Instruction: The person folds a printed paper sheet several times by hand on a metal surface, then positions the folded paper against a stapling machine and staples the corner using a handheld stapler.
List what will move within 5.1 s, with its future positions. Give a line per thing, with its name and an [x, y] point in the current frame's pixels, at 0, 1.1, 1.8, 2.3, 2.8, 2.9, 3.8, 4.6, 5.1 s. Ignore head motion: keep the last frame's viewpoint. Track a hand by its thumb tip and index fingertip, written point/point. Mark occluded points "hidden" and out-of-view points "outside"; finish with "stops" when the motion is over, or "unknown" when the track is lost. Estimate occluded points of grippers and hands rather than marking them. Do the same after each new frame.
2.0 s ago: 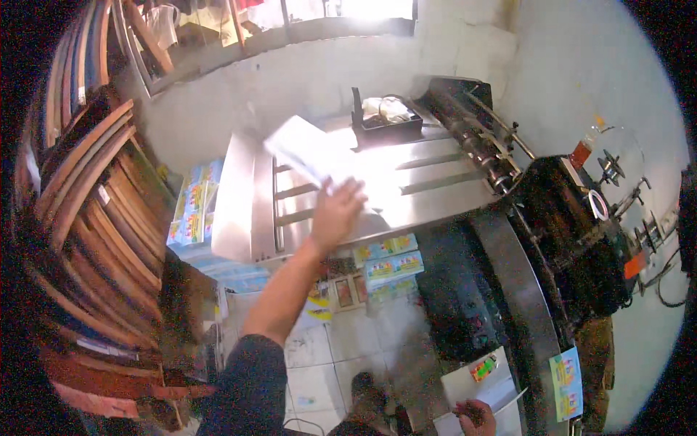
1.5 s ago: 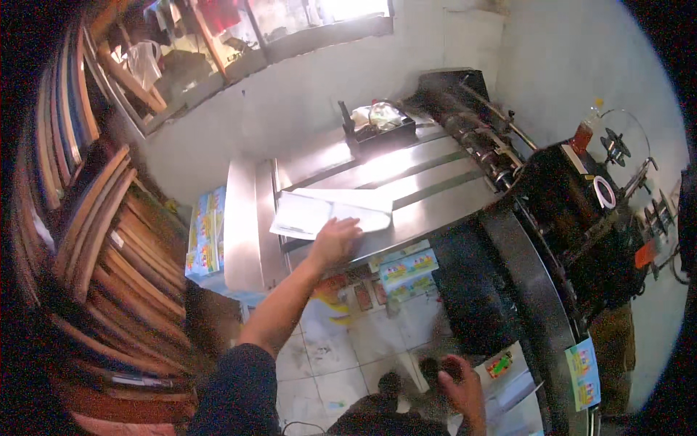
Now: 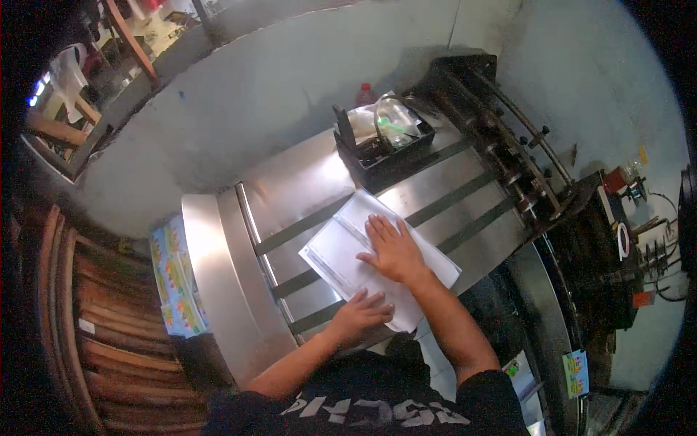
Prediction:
white printed paper sheets: [378, 257] [376, 269] [375, 272] [376, 272] [378, 272] [376, 271] [379, 269] [379, 273] [378, 276]
left hand: [376, 327]/[388, 317] [374, 338]/[385, 327] [380, 355]/[386, 326] [383, 349]/[389, 324] [395, 328]/[393, 310] [401, 287]/[392, 271] [399, 259]/[387, 236] [402, 270]/[384, 236] [403, 276]/[385, 242]
right hand: [360, 255]/[371, 222] [360, 272]/[368, 236] [358, 249]/[372, 213] [358, 252]/[371, 213] [360, 253]/[372, 214] [360, 251]/[371, 214] [402, 239]/[393, 198] [434, 278]/[423, 228] [443, 288]/[440, 236]

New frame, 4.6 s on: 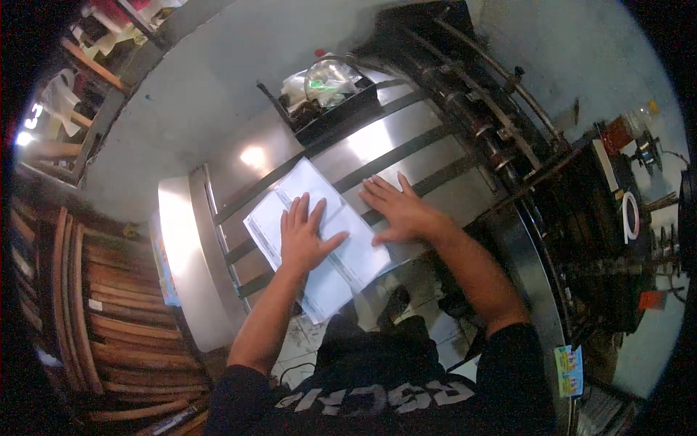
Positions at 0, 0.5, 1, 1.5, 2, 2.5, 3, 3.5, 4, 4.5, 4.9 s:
white printed paper sheets: [317, 240] [316, 243] [316, 244] [319, 243] [317, 244] [305, 263] [256, 234] [269, 210] [310, 237] [334, 256] [332, 244]
left hand: [343, 237]/[322, 201] [344, 243]/[323, 207] [352, 243]/[330, 207] [349, 242]/[327, 206] [349, 238]/[320, 203] [286, 285]/[286, 266] [158, 224]/[159, 211] [218, 229]/[219, 220] [233, 205]/[236, 190] [283, 235]/[277, 219] [280, 245]/[275, 222]
right hand: [378, 246]/[363, 191] [387, 258]/[385, 199] [316, 167]/[332, 146] [374, 235]/[374, 170] [420, 265]/[422, 205] [417, 239]/[439, 197] [364, 199]/[373, 172] [334, 248]/[348, 226] [396, 215]/[419, 183] [335, 259]/[340, 227] [386, 237]/[416, 195]

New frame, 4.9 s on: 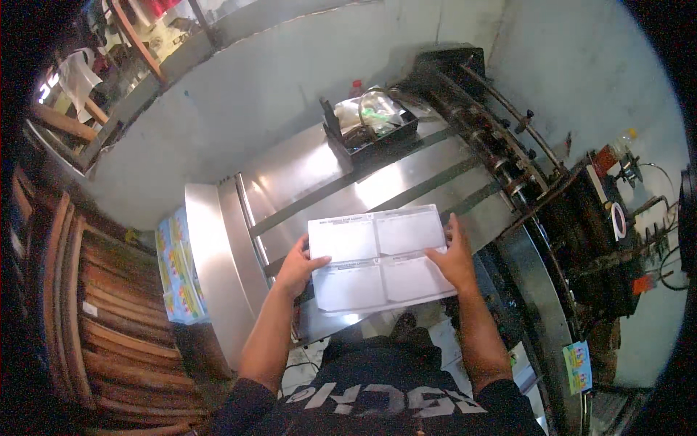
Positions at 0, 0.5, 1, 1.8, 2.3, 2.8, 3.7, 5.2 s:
white printed paper sheets: [380, 258] [374, 265] [372, 213] [388, 242] [414, 259] [402, 239] [394, 265] [390, 247]
left hand: [329, 258]/[319, 237] [325, 260]/[330, 245] [357, 233]/[355, 218] [351, 233]/[355, 206] [378, 240]/[376, 225] [320, 215]/[312, 210] [285, 233]/[291, 216] [368, 249]/[369, 226]
right hand: [427, 252]/[453, 215] [410, 240]/[411, 193] [409, 227]/[414, 198] [409, 245]/[445, 201] [436, 248]/[431, 220] [466, 235]/[478, 212] [476, 250]/[485, 236] [375, 264]/[398, 254]

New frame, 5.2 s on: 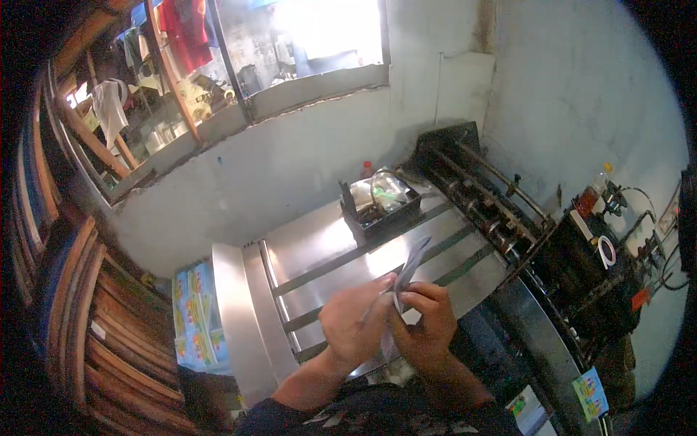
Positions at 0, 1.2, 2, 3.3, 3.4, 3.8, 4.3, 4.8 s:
white printed paper sheets: [401, 292] [407, 291] [410, 281] [406, 278] [406, 279] [415, 286] [409, 287] [409, 289]
left hand: [385, 295]/[385, 278] [396, 284]/[395, 267] [401, 286]/[401, 266] [388, 282]/[388, 265] [389, 286]/[389, 267] [393, 288]/[392, 274] stops
right hand: [390, 306]/[406, 295] [415, 292]/[422, 278] [404, 298]/[412, 283] [404, 307]/[403, 295] [403, 308]/[400, 296] [401, 307]/[420, 283] [407, 309]/[433, 285] [407, 309]/[425, 285]

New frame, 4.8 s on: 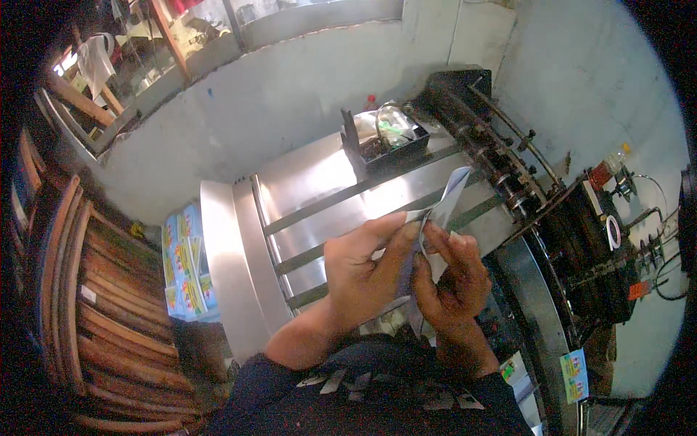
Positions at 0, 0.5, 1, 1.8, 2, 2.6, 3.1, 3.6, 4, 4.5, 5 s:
white printed paper sheets: [426, 232] [425, 232] [426, 231] [431, 237] [432, 236] [431, 236] [424, 258] [395, 250] [390, 255] [377, 250] [359, 215]
left hand: [408, 232]/[408, 215] [410, 232]/[412, 215] [410, 230]/[409, 216] [412, 235]/[416, 217] [412, 238]/[411, 215] [413, 243]/[413, 216] [412, 244]/[410, 217] [365, 219]/[373, 211] [344, 242]/[345, 232] [319, 223]/[319, 213] [317, 185]/[321, 183]
right hand: [419, 256]/[449, 229] [419, 255]/[447, 230] [419, 255]/[447, 227] [424, 256]/[455, 213] [424, 257]/[485, 213] [423, 262]/[473, 219] [437, 271]/[435, 223] [415, 251]/[428, 230] [413, 281]/[426, 259] [389, 287]/[432, 214] [386, 257]/[399, 219]

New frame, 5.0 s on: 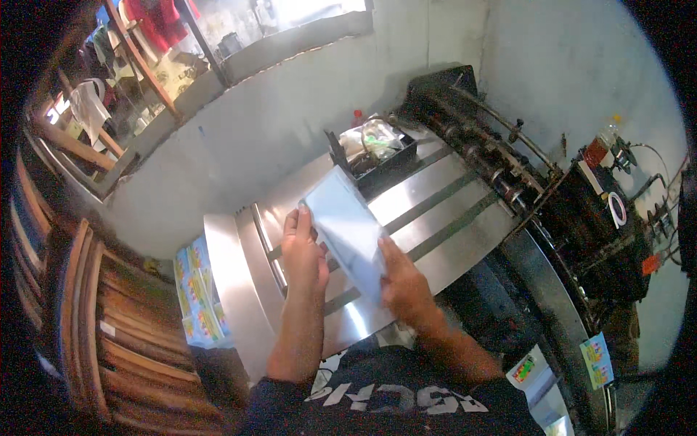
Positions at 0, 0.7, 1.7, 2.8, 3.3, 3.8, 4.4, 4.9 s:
white printed paper sheets: [348, 234] [380, 271] [377, 269] [377, 281] [383, 272] [397, 268] [383, 271] [376, 267]
left hand: [304, 210]/[309, 207] [392, 267]/[379, 238] [340, 241]/[326, 237] [348, 229]/[354, 232] [351, 225]/[337, 217] [388, 258]/[372, 236] [388, 268]/[365, 236] [378, 262]/[354, 237]
right hand: [381, 271]/[388, 233] [415, 273]/[425, 262] [390, 275]/[401, 247] [352, 215]/[359, 213] [352, 209]/[359, 207] [359, 213]/[363, 208] [415, 254]/[425, 231] [425, 216]/[428, 201]

